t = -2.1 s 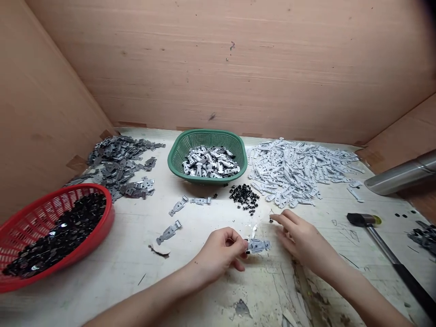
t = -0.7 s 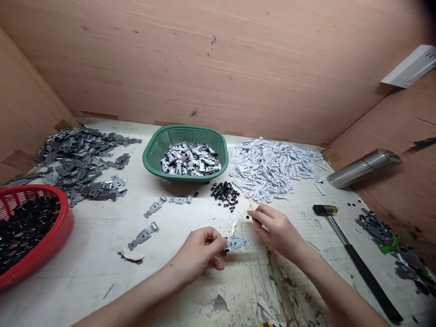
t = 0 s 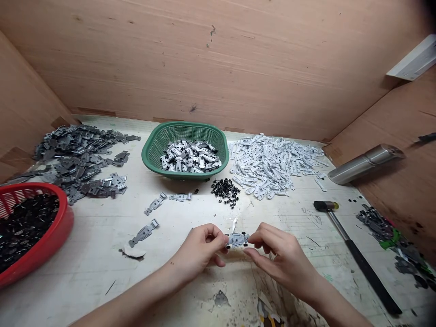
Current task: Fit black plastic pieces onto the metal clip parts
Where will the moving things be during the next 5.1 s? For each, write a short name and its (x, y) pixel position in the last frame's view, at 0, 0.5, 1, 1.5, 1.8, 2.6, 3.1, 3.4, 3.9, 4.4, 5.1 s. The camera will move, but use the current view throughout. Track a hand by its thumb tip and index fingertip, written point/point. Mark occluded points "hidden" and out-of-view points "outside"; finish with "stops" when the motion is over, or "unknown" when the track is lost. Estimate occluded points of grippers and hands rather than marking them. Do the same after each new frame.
grey metal clip plate: (237, 240) (235, 239) (236, 238) (235, 235) (235, 232) (237, 235) (238, 237) (238, 240) (238, 239) (226, 242) hidden
white clip cover: hidden hidden (249, 194) (248, 214) (248, 227) (250, 233) (241, 235) (239, 237) (239, 237) (228, 240) hidden
left hand: (231, 234)/(222, 245) (230, 234)/(222, 244) (229, 232)/(222, 242) (227, 229)/(222, 240) (227, 228)/(221, 238) (229, 230)/(223, 241) (230, 232)/(224, 241) (232, 234)/(224, 243) (232, 234)/(225, 243) (237, 241)/(229, 250) (212, 239)/(209, 242)
right hand: (253, 245)/(252, 248) (254, 247)/(240, 242) (256, 199)/(250, 197) (248, 222)/(242, 223) (261, 228)/(249, 222) (262, 231)/(257, 227) (250, 232)/(248, 230) (248, 234)/(250, 232) (250, 236)/(250, 241) (241, 242)/(246, 251) (226, 203)/(224, 207)

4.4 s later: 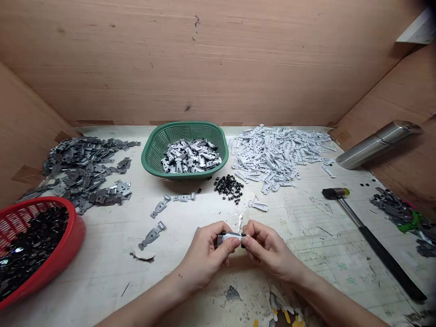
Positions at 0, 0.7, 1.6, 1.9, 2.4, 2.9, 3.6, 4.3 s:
grey metal clip plate: hidden (226, 242) (238, 236) (239, 237) (249, 262) (241, 238) stops
white clip cover: (259, 206) (259, 206) (259, 206) (259, 206) (259, 206) (259, 206) (259, 206) (272, 220)
black plastic wheel piece: hidden hidden (233, 236) (232, 237) (237, 257) (233, 239) (231, 239) (229, 238)
black plastic wheel piece: hidden hidden hidden hidden (225, 220) (250, 237) stops
left hand: (242, 238)/(236, 247) (219, 237)/(216, 240) (235, 232)/(229, 241) (233, 235)/(227, 243) (236, 255)/(232, 257) (233, 235)/(228, 242) (231, 234)/(227, 242) (230, 234)/(223, 242)
right hand: (247, 238)/(253, 246) (230, 200)/(228, 203) (242, 240)/(236, 245) (247, 228)/(241, 227) (232, 217)/(231, 224) (258, 244)/(255, 250) (264, 226)/(259, 220) (282, 220)/(283, 227)

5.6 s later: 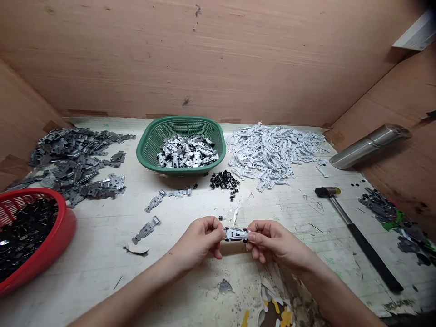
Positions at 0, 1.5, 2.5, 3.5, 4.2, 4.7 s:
grey metal clip plate: (179, 193) (210, 214) (230, 234) (229, 233) (231, 225) (229, 226)
black plastic wheel piece: hidden hidden (234, 222) (225, 232) (222, 226) (220, 227)
left hand: (229, 232)/(222, 237) (216, 221)/(204, 211) (226, 230)/(226, 231) (229, 229)/(219, 224) (222, 223)/(219, 234) (221, 221)/(217, 232)
right hand: (249, 236)/(249, 241) (245, 220)/(243, 222) (242, 224)/(237, 225) (233, 237)/(226, 238) (233, 200)/(231, 203) (234, 202)/(234, 207)

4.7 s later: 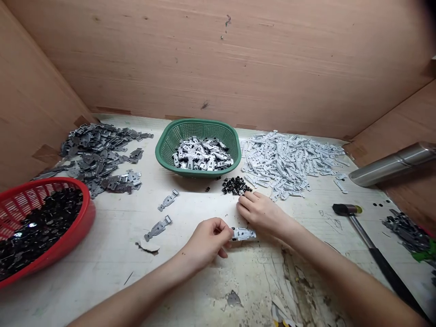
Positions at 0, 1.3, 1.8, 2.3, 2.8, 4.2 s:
white clip cover: hidden (275, 196) (263, 228) (272, 222) (250, 233) (243, 236)
left hand: (234, 228)/(229, 238) (235, 225)/(229, 237) (237, 227)/(230, 237) (236, 228)/(230, 239) (238, 229)/(232, 238) (248, 237)/(242, 237)
right hand: (246, 208)/(246, 214) (286, 196)/(273, 192) (270, 231)/(263, 217) (283, 226)/(281, 226) (261, 229)/(256, 230) (255, 232)/(256, 243)

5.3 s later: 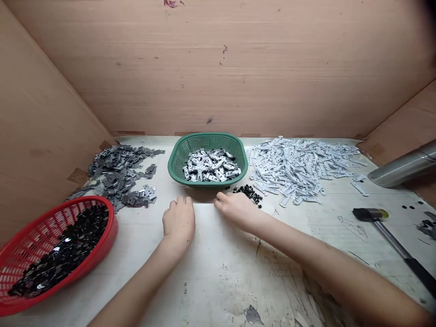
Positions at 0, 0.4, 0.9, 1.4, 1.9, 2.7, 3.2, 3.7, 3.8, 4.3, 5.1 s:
grey metal clip plate: (226, 235) (247, 246) (258, 247) (254, 243) (256, 243) (257, 245) stops
white clip cover: hidden hidden hidden hidden hidden (285, 201) (285, 201) (287, 202) (284, 203) (275, 231) (281, 252)
black plastic wheel piece: hidden hidden (258, 227) (247, 244) stops
black plastic wheel piece: hidden hidden hidden hidden hidden (275, 238) (266, 244) stops
left hand: (185, 211)/(189, 210) (243, 233)/(238, 240) (250, 245)/(244, 248) (249, 242)/(242, 249) (244, 239)/(240, 247) (244, 241)/(241, 249) stops
right hand: (222, 206)/(219, 211) (240, 205)/(236, 207) (269, 232)/(260, 231) (256, 252)/(250, 254) (260, 212)/(258, 218) (277, 235)/(280, 240) (270, 251)/(269, 253) (294, 206)/(285, 205) (294, 202)/(282, 201) (282, 235)/(276, 238) (298, 256)/(302, 261)

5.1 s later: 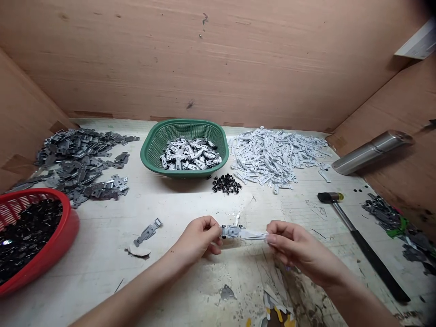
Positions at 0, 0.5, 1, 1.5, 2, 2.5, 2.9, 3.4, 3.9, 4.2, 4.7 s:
grey metal clip plate: (148, 233) (148, 233) (148, 233) (148, 233) (176, 228) (222, 241) (228, 241) (229, 240) (249, 255) (253, 262) (243, 255)
white clip cover: (253, 235) (236, 232) (236, 231) (234, 227) hidden hidden hidden hidden hidden hidden hidden
black plastic wheel piece: hidden hidden hidden hidden hidden hidden hidden (275, 239) (274, 248) (274, 255) (237, 255)
pile of small black plastic pieces: (226, 183) (226, 183) (226, 183) (226, 183) (224, 185) (235, 198) (243, 201) stops
left hand: (224, 228)/(218, 235) (225, 228)/(219, 235) (227, 226)/(221, 233) (218, 221)/(215, 224) (175, 234)/(179, 227) (222, 226)/(215, 231) (221, 232)/(218, 238) (220, 233)/(217, 237) (240, 251)/(230, 252) (244, 262)/(235, 259) (237, 256)/(231, 260)
right hand: (269, 237)/(272, 242) (247, 231)/(254, 238) (247, 233)/(245, 235) (245, 228)/(251, 235) (219, 172)/(227, 178) (238, 204)/(231, 203) (247, 248)/(245, 240) (280, 253)/(275, 235) (302, 291)/(288, 270) (282, 266)/(275, 266) (251, 261)/(241, 265)

